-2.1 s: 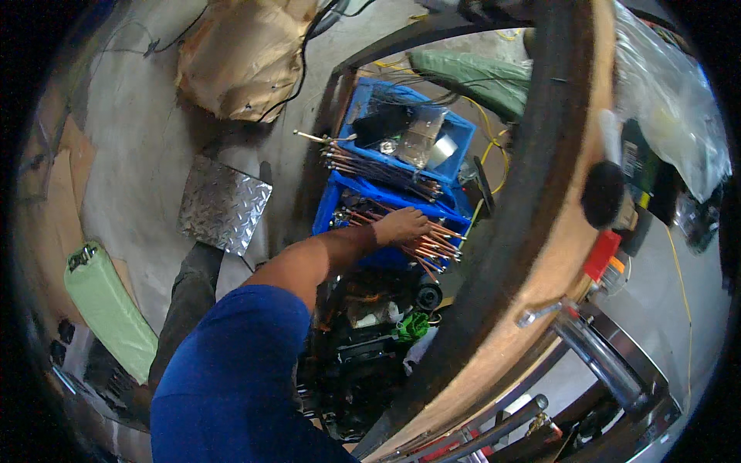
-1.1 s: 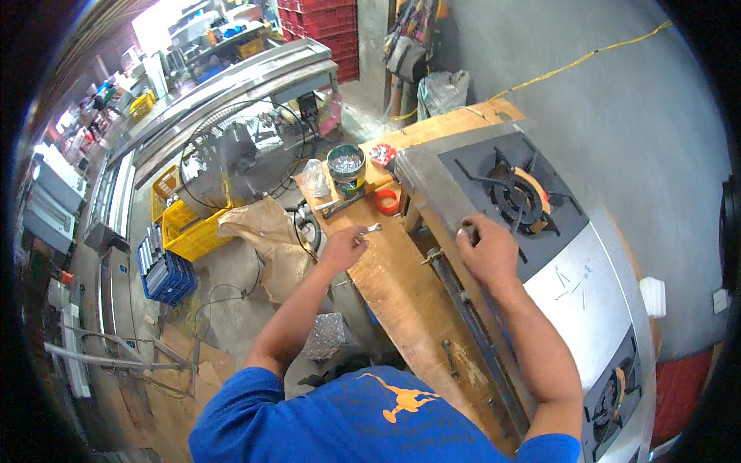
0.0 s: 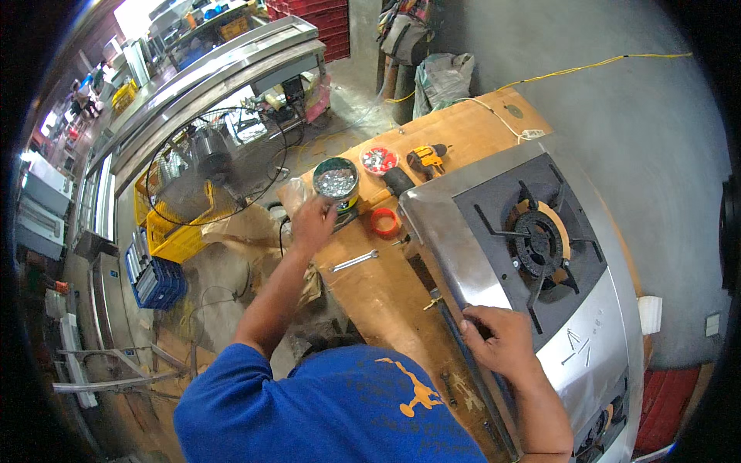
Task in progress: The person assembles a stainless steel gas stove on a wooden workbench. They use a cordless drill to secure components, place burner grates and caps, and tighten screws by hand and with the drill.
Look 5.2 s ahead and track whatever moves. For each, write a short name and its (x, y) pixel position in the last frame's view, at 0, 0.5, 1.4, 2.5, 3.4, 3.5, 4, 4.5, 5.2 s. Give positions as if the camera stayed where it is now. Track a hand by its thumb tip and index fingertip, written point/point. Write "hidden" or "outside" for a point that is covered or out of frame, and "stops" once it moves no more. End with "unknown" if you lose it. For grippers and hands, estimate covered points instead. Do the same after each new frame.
left hand: (333, 208)/(329, 201) (283, 259)/(281, 254) (295, 374)/(291, 372) (285, 386)/(279, 381) (379, 158)/(381, 147) (386, 153)/(391, 145) (384, 170)/(385, 166) (381, 166)/(381, 163) (381, 153)/(381, 151)
right hand: (465, 324)/(465, 313) (482, 320)/(487, 310) (476, 296)/(480, 288) (455, 321)/(458, 307) (468, 315)/(471, 308) (475, 314)/(477, 309) (485, 314)/(487, 309) (455, 266)/(459, 261) (442, 254)/(453, 256)

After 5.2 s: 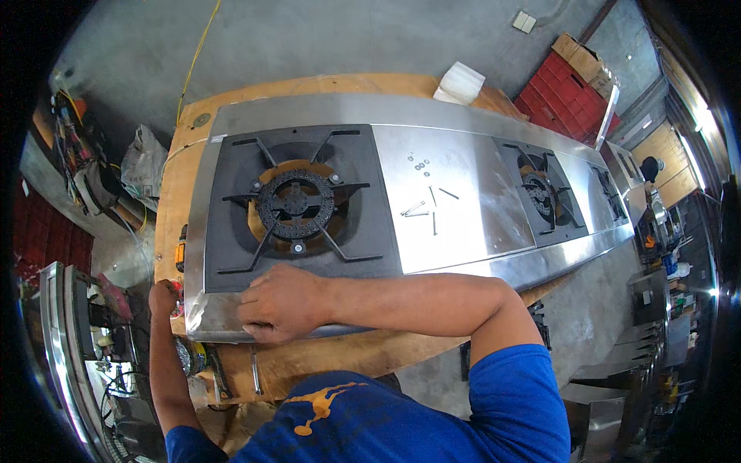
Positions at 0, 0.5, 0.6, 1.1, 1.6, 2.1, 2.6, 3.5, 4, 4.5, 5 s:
left hand: (172, 288)/(170, 286) (175, 300)/(170, 302) (170, 302)/(167, 300) (194, 360)/(184, 351) (182, 357)/(180, 359) (208, 317)/(202, 308) (446, 175)/(442, 167) (433, 149)/(429, 143) (430, 143)/(422, 119) (159, 363)/(153, 361) (182, 346)/(179, 344)
right hand: (254, 329)/(260, 318) (261, 332)/(262, 319) (260, 328)/(261, 318) (266, 311)/(265, 304) (263, 313)/(268, 303) (332, 242)/(336, 232) (477, 154)/(475, 152) (464, 149)/(462, 144) (466, 150)/(464, 148) (470, 145)/(469, 144) (484, 138)/(484, 133)

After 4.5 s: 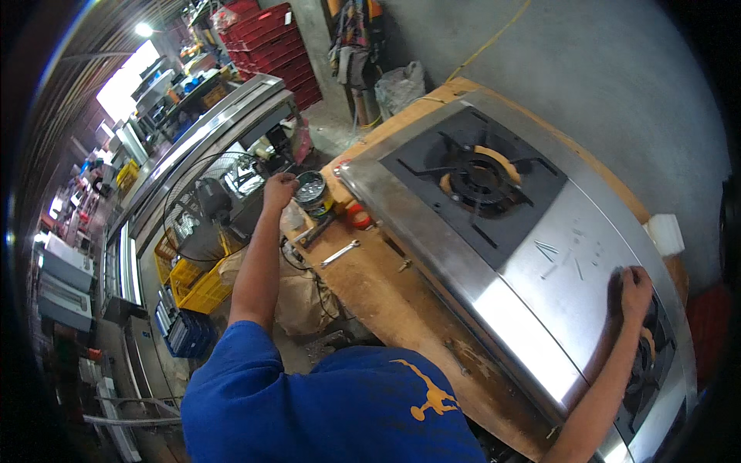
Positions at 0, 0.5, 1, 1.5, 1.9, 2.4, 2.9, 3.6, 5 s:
long silver bolt: (579, 269) (579, 269) (579, 269) (579, 269) (579, 269) (579, 269) (589, 258) (603, 244) (604, 238)
left hand: (296, 180)/(294, 176) (319, 195)/(319, 192) (337, 152)/(336, 148) (571, 224)/(579, 219) (576, 240)/(582, 235) (564, 221)/(564, 211) (561, 215)/(565, 208) (582, 206)/(583, 203) (590, 220)/(592, 208)
right hand: (626, 271)/(627, 271) (641, 281)/(645, 280) (638, 278)/(637, 281) (628, 282)/(633, 283) (623, 275)/(626, 274) (571, 262)/(573, 258) (576, 232)/(582, 228) (592, 239)/(591, 232) (591, 225)/(587, 226)

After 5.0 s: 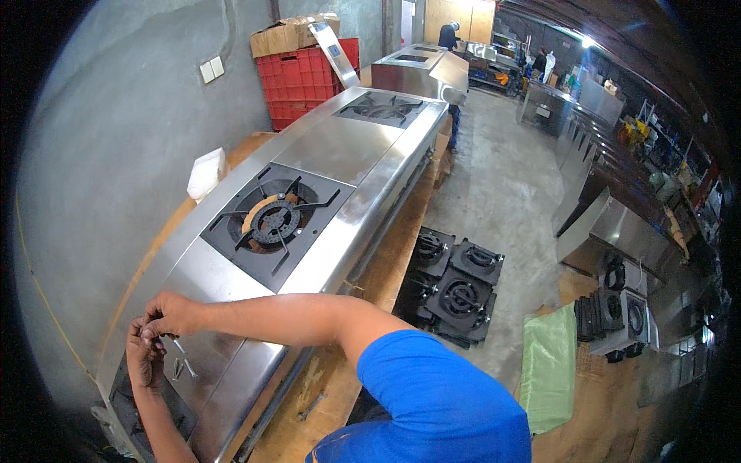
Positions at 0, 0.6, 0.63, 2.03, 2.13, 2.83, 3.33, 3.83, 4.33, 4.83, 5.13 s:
long silver bolt: (145, 333) (145, 442) (149, 447) hidden hidden hidden (168, 446) (174, 450) stops
long silver bolt: (189, 367) (189, 367) (189, 367) (189, 367) (189, 367) (189, 367) (189, 367) (189, 367) (189, 367) (203, 347) (204, 343)
small metal washer: (142, 336) (149, 438) (153, 443) hidden hidden hidden (171, 446) (176, 450) stops
left hand: (146, 330)/(144, 320) (115, 400)/(111, 398) (111, 402)/(108, 400) (121, 400)/(119, 398) (121, 401)/(119, 398) (122, 402)/(119, 399) (125, 404)/(122, 401) (124, 403)/(122, 400) (125, 403)/(122, 400) (125, 393)/(121, 385) (167, 337)/(161, 328)
right hand: (147, 335)/(151, 333) (149, 424)/(148, 419) (152, 431)/(152, 426) (184, 439)/(181, 433) (183, 439)/(181, 433) (182, 441)/(181, 436) (182, 442)/(183, 435) (184, 442)/(185, 434) (180, 435)/(181, 428) (204, 355)/(212, 343) (202, 346)/(211, 339)

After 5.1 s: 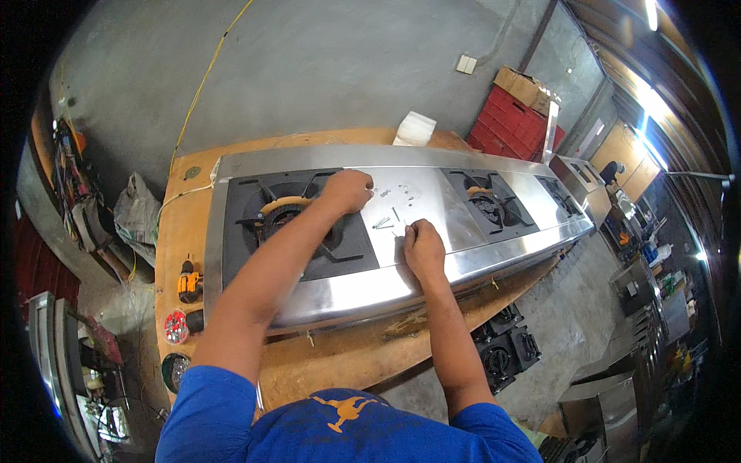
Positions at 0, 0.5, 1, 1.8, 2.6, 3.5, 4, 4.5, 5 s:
long silver bolt: (408, 228) (413, 219) (380, 225) (352, 259) (276, 147) (285, 172) stops
small metal washer: hidden hidden (381, 219) (348, 251) (278, 145) (287, 170) hidden hidden hidden
left hand: (370, 198)/(365, 188) (365, 189)/(359, 182) (377, 222)/(373, 216) (346, 248)/(351, 249) (273, 163)/(276, 172) (271, 178)/(266, 181) stops
right hand: (408, 228)/(414, 230) (415, 223)/(416, 220) (383, 234)/(381, 227) (353, 270)/(352, 254) (290, 149)/(288, 142) (295, 173)/(292, 170) (294, 174)/(294, 170) (294, 173)/(293, 170) (301, 168)/(299, 163)

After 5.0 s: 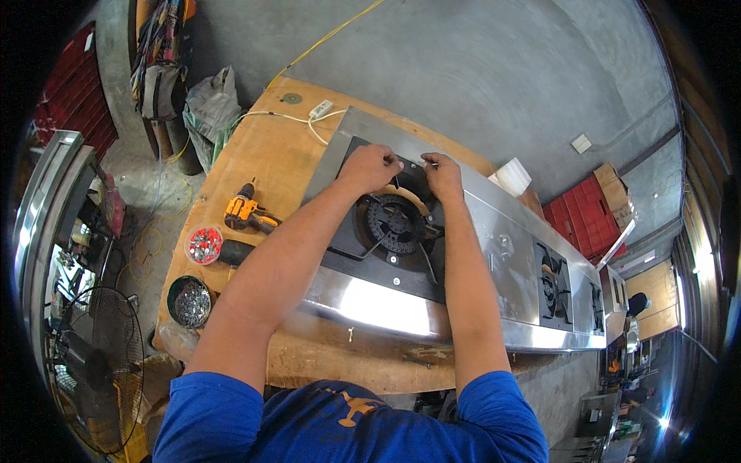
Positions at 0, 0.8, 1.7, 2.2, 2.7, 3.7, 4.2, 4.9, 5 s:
long silver bolt: (490, 262) (490, 262) (509, 241) (522, 227) (509, 206) (555, 232) (510, 223) (524, 225) (518, 232)
small metal washer: hidden hidden hidden hidden hidden (467, 232) (462, 229) (486, 208) (488, 214)
left hand: (401, 166)/(391, 164) (456, 236)/(454, 225) (471, 215)/(464, 210) (473, 195)/(470, 201) (455, 168)/(462, 175) (468, 205)/(460, 201) (456, 230)/(455, 224) (482, 207)/(476, 211) (484, 210)/(477, 214)
right hand: (422, 165)/(420, 158) (513, 225)/(514, 223) (478, 244)/(479, 240) (500, 204)/(505, 199) (483, 194)/(489, 189) (538, 222)/(537, 221) (498, 214)/(500, 214) (510, 215)/(508, 216) (508, 214)/(506, 214)

